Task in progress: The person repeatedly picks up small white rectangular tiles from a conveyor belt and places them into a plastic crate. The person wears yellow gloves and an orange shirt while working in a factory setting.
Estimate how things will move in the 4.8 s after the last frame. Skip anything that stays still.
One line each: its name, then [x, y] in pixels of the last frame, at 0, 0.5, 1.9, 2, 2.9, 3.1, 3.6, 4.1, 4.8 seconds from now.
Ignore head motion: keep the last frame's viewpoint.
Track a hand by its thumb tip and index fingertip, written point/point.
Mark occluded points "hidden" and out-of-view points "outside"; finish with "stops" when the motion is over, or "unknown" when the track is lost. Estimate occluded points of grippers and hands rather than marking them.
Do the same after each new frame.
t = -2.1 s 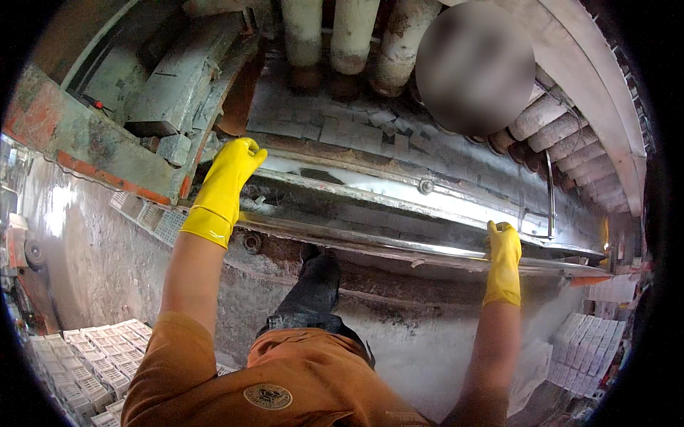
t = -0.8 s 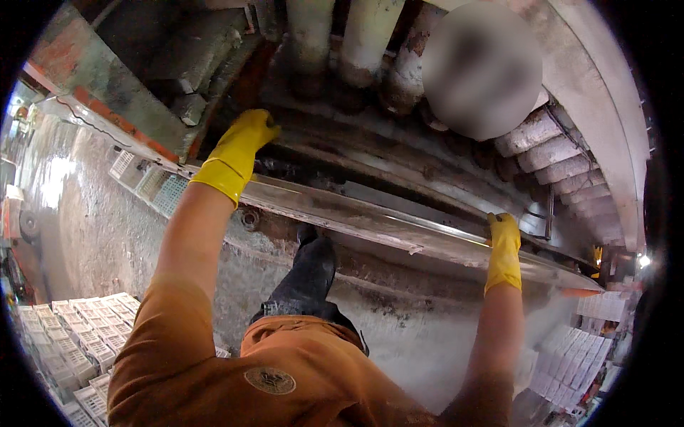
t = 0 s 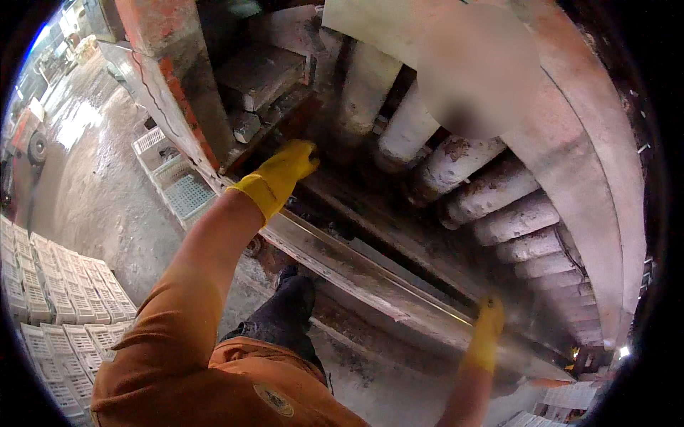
small white square tile: hidden hidden [331, 125] [348, 151] [338, 137] [338, 137] hidden hidden hidden
left hand: [320, 160]/[316, 146] [321, 113]/[319, 105] [334, 129]/[330, 122] [349, 154]/[349, 145] [336, 149]/[333, 135] [325, 127]/[315, 116] [311, 125]/[308, 114] [315, 128]/[314, 115] [295, 164]/[295, 157]
right hand: [487, 298]/[491, 302] [465, 280]/[469, 281] [457, 281]/[460, 280] [457, 285]/[459, 284] [460, 284]/[462, 283] [460, 283]/[462, 282] [459, 277]/[460, 278] [454, 286]/[457, 287] [464, 283]/[467, 285]

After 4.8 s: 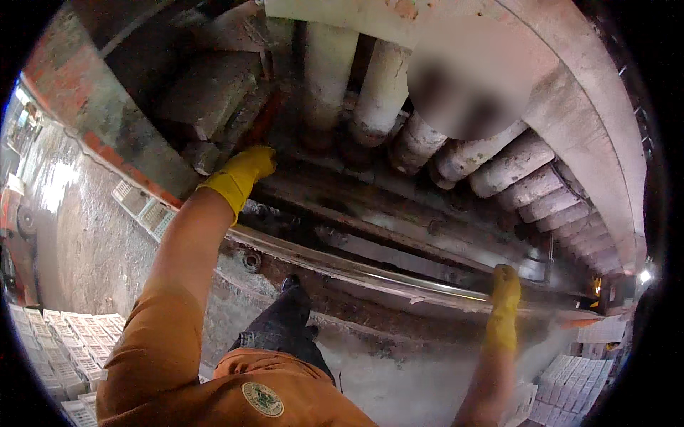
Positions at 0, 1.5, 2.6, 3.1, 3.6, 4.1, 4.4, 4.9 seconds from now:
left hand: [270, 164]/[269, 158] [289, 113]/[289, 105] [284, 125]/[284, 112] [286, 126]/[283, 112] [288, 137]/[276, 121] [292, 179]/[278, 155] [282, 221]/[275, 201] [247, 286]/[232, 278]
right hand: [497, 264]/[498, 265] [482, 248]/[484, 251] [473, 268]/[474, 267] [474, 267]/[476, 266] [475, 269]/[476, 268] [478, 282]/[480, 280] [477, 300]/[478, 300] [485, 328]/[488, 325]

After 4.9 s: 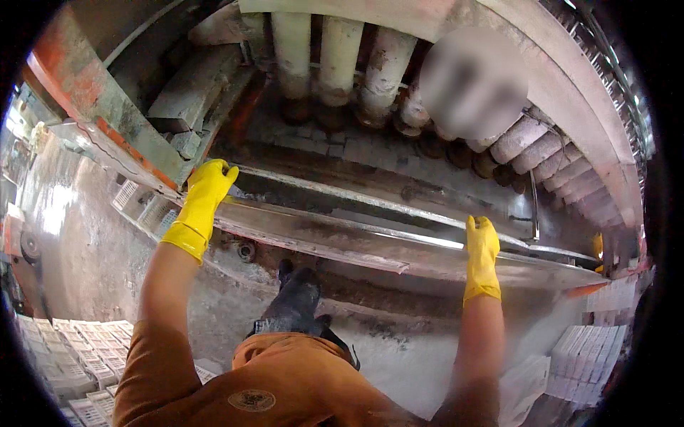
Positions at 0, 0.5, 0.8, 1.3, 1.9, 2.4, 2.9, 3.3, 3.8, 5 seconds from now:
left hand: [236, 170]/[225, 169] [230, 161]/[217, 160] [229, 161]/[215, 159] [228, 166]/[216, 167] [232, 171]/[220, 161] [259, 137]/[255, 130] [266, 138]/[271, 127] [270, 151]/[270, 130] [271, 159]/[268, 139] [238, 171]/[225, 167]
right hand: [472, 217]/[477, 221] [463, 219]/[474, 220] [463, 222]/[480, 219] [462, 227]/[478, 222] [444, 214]/[455, 212] [421, 200]/[425, 197] [414, 186]/[419, 185] [414, 192]/[418, 193] [415, 195]/[419, 195] [480, 232]/[487, 226]

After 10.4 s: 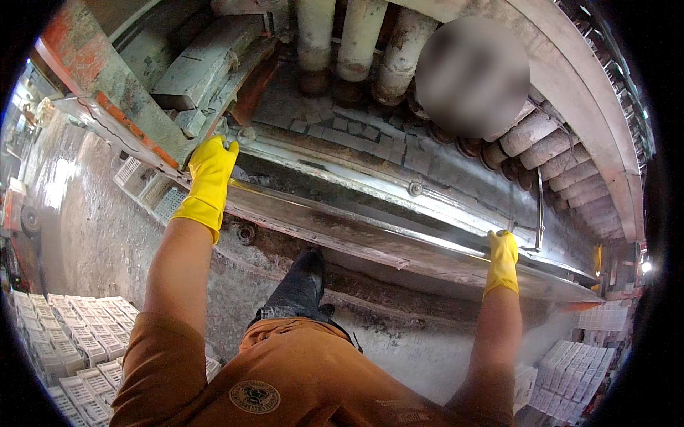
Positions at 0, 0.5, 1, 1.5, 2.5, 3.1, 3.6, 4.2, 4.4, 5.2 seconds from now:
left hand: [234, 144]/[221, 138] [234, 144]/[219, 140] [235, 143]/[220, 140] [237, 143]/[223, 140] [234, 144]/[220, 144] [226, 144]/[213, 144] [223, 142]/[210, 141] [219, 148]/[206, 144] stops

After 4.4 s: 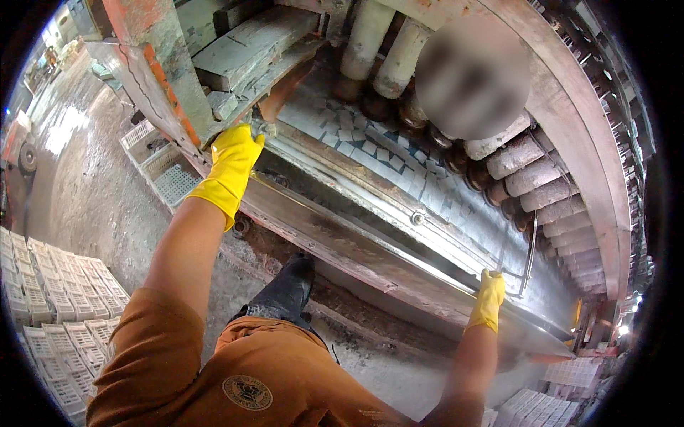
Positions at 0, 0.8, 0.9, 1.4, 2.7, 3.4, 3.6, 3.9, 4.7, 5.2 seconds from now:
left hand: [263, 137]/[249, 130] [264, 137]/[248, 133] [263, 138]/[249, 132] [263, 137]/[250, 133] [259, 137]/[245, 133] [276, 137]/[262, 133] [280, 154]/[270, 142] [294, 161]/[291, 146] [299, 131]/[301, 122] [304, 135]/[311, 121]
right hand: [487, 272]/[493, 275] [488, 269]/[490, 274] [487, 269]/[491, 274] [487, 269]/[491, 273] [485, 268]/[488, 272] [503, 258]/[507, 260] [492, 257]/[497, 256] [449, 252]/[453, 252] [433, 263]/[433, 261] [430, 264]/[431, 262]

